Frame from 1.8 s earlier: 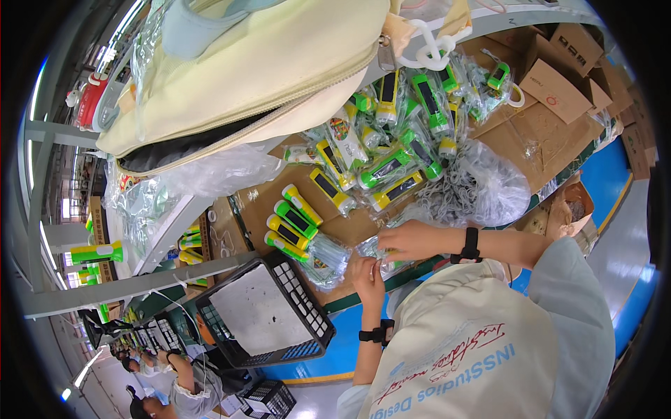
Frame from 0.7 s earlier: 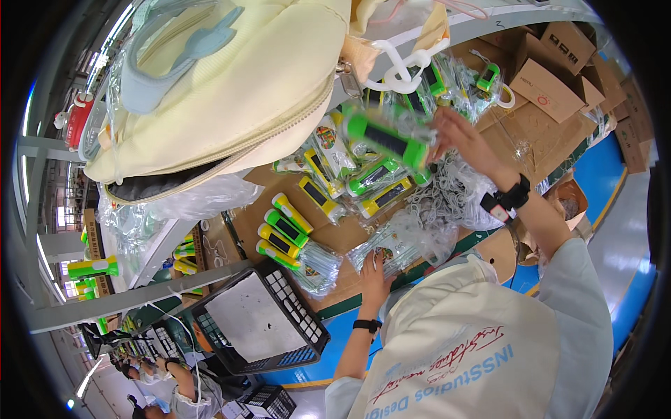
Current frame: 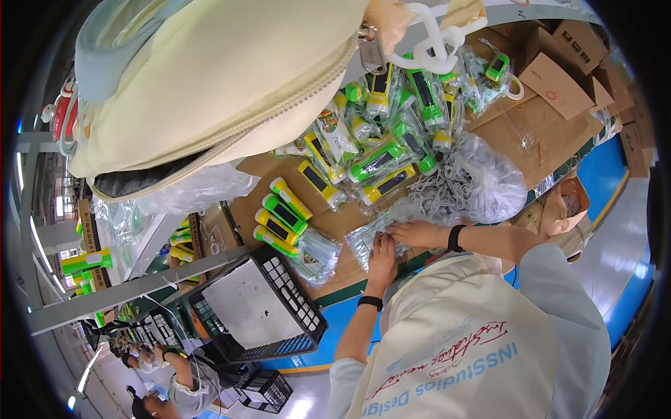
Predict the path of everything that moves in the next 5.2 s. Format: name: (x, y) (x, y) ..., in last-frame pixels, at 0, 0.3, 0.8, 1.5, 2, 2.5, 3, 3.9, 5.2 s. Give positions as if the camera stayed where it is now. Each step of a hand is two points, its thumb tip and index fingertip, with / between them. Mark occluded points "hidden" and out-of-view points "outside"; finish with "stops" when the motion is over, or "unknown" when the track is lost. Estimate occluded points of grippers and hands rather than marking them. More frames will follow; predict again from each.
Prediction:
clear printed plastic bag: hidden hidden (376, 242) (381, 249) (377, 238) (340, 243) (364, 243) (330, 307) (387, 245)
left hand: (391, 259)/(391, 238) (388, 241)/(384, 234) (361, 256)/(362, 251) (365, 256)/(364, 255) (370, 252)/(362, 255) (337, 269)/(328, 274) (355, 274)/(345, 268) (311, 315)/(310, 316) (377, 270)/(376, 259)
right hand: (406, 244)/(394, 238) (407, 239)/(394, 235) (401, 229)/(397, 228) (392, 245)/(384, 240) (396, 252)/(390, 249) (384, 254)/(375, 244) (368, 268)/(362, 262) (288, 219)/(285, 207) (408, 219)/(410, 210)

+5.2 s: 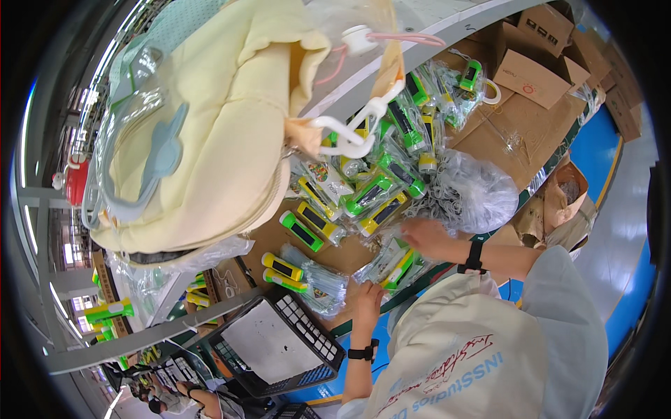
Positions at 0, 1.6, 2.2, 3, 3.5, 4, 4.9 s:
yellow and green flashlight: (399, 269) (370, 278) (352, 113) hidden hidden hidden hidden
clear printed plastic bag: (392, 269) (367, 277) (353, 115) hidden hidden hidden hidden
clear printed plastic bag: hidden hidden (374, 281) (374, 281) (382, 281) (384, 295) (358, 308)
left hand: (384, 294)/(383, 284) (305, 303)/(307, 301) outside (378, 284)/(367, 270) (402, 288)/(399, 285) (389, 305)/(384, 305) (365, 306)/(355, 301)
right hand: (408, 242)/(408, 233) (418, 254)/(417, 248) (407, 115)/(407, 97) (402, 280)/(386, 265) (415, 284)/(424, 273) (417, 280)/(416, 269) (376, 299)/(375, 294)

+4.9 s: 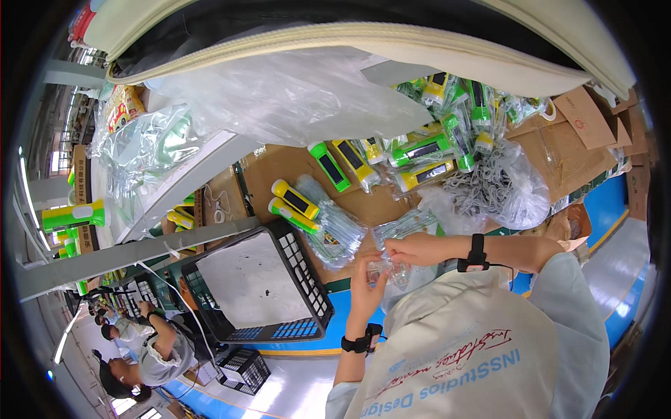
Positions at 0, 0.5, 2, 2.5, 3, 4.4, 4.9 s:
green solar flashlight: (329, 167) (329, 167) (424, 241) (417, 235) (412, 240) (423, 248) (409, 241)
clear printed plastic bag: (394, 266) (370, 286) (431, 243) (417, 238) (415, 244) (430, 252) (422, 247)
left hand: (384, 267)/(376, 258) (341, 288)/(340, 290) (408, 263)/(407, 258) (383, 252)/(380, 249) (386, 247)/(386, 250) (392, 239)/(392, 238) (367, 250)/(369, 249)
right hand: (398, 261)/(398, 256) (383, 264)/(388, 262) (421, 243)/(412, 233) (466, 197)/(461, 189) (416, 227)/(411, 218) (406, 236)/(404, 229) (420, 234)/(424, 228)

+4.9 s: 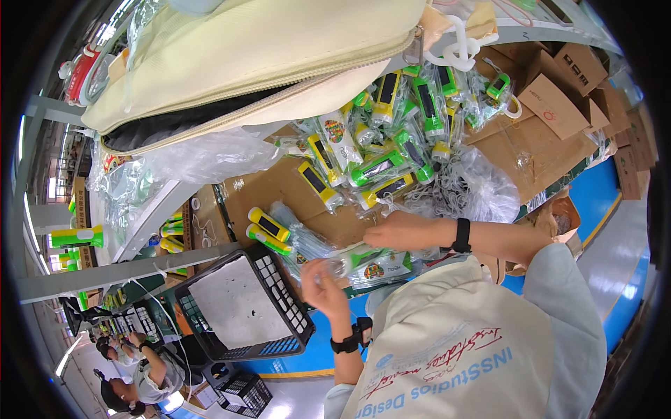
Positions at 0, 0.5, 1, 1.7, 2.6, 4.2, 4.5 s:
green solar flashlight: (367, 255) (391, 165) hidden hidden hidden hidden hidden
clear printed plastic bag: (364, 257) (391, 165) hidden hidden hidden hidden hidden
clear printed plastic bag: hidden hidden (382, 255) (371, 256) (380, 251) (352, 315) (323, 320)
left hand: (325, 265)/(327, 264) (374, 263)/(360, 245) (379, 277)/(378, 261) (380, 272)/(373, 256) (380, 268)/(379, 263) (325, 330)/(330, 326) (317, 344)/(313, 342)
right hand: (377, 247)/(380, 241) (414, 129)/(409, 125) (419, 232)/(410, 226) (406, 270)/(390, 259) (405, 252)/(399, 249) (335, 287)/(325, 292) (270, 234)/(272, 218)

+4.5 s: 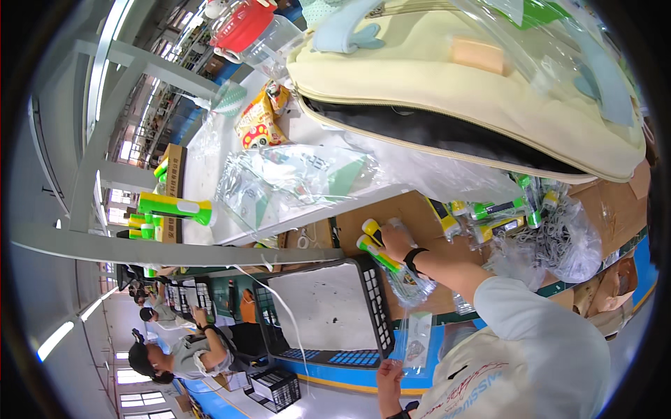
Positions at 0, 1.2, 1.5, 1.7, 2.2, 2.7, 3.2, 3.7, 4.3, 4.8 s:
yellow solar flashlight: (380, 235) (495, 295) (491, 291) (491, 291) (492, 295) (498, 299) (491, 295) (524, 139) stops
clear printed plastic bag: (417, 341) (496, 298) (488, 295) (488, 292) (488, 297) (496, 300) (489, 295) (524, 139) stops
left hand: (397, 363)/(394, 360) (477, 316)/(477, 307) (465, 304)/(462, 293) (458, 299)/(453, 295) (463, 298)/(461, 298) (471, 296)/(472, 294) (418, 306)/(416, 301) (481, 315)/(482, 300) (487, 306)/(486, 295) (488, 298)/(486, 295)
right hand: (378, 247)/(384, 232) (488, 295)/(486, 290) (493, 253)/(498, 245) (495, 244)/(502, 236) (478, 293)/(477, 289) (477, 298)/(481, 291) (505, 286)/(508, 279) (539, 171)/(542, 161) (498, 302)/(496, 292) (506, 291)/(502, 288)

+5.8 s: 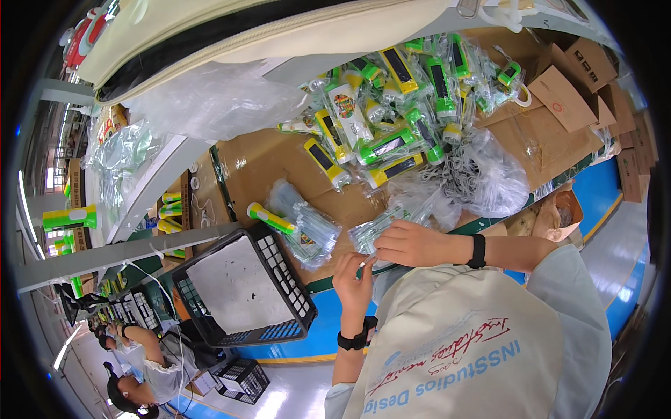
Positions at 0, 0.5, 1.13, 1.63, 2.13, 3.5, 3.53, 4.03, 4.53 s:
green flashlight with yellow trim: (272, 219) (272, 219) (272, 219) (272, 219) (268, 217) (381, 238) (383, 236) (397, 217) (397, 217)
clear printed plastic bag: (384, 245) (381, 256) (382, 279) (356, 305) (307, 294) (377, 241) (380, 238) (392, 222) (392, 219)
left hand: (371, 259)/(366, 261) (369, 261)/(366, 261) (375, 276)/(367, 263) (349, 297)/(348, 289) (279, 304)/(282, 306) (369, 261)/(368, 246) (371, 258)/(370, 241) (372, 241)/(371, 232) (363, 237)/(360, 240)
right hand: (394, 258)/(387, 254) (389, 263)/(379, 257) (383, 269)/(383, 264) (361, 294)/(353, 304) (289, 262)/(295, 254) (388, 232)/(388, 229) (388, 230)/(387, 227) (423, 185)/(418, 177) (423, 175)/(422, 165)

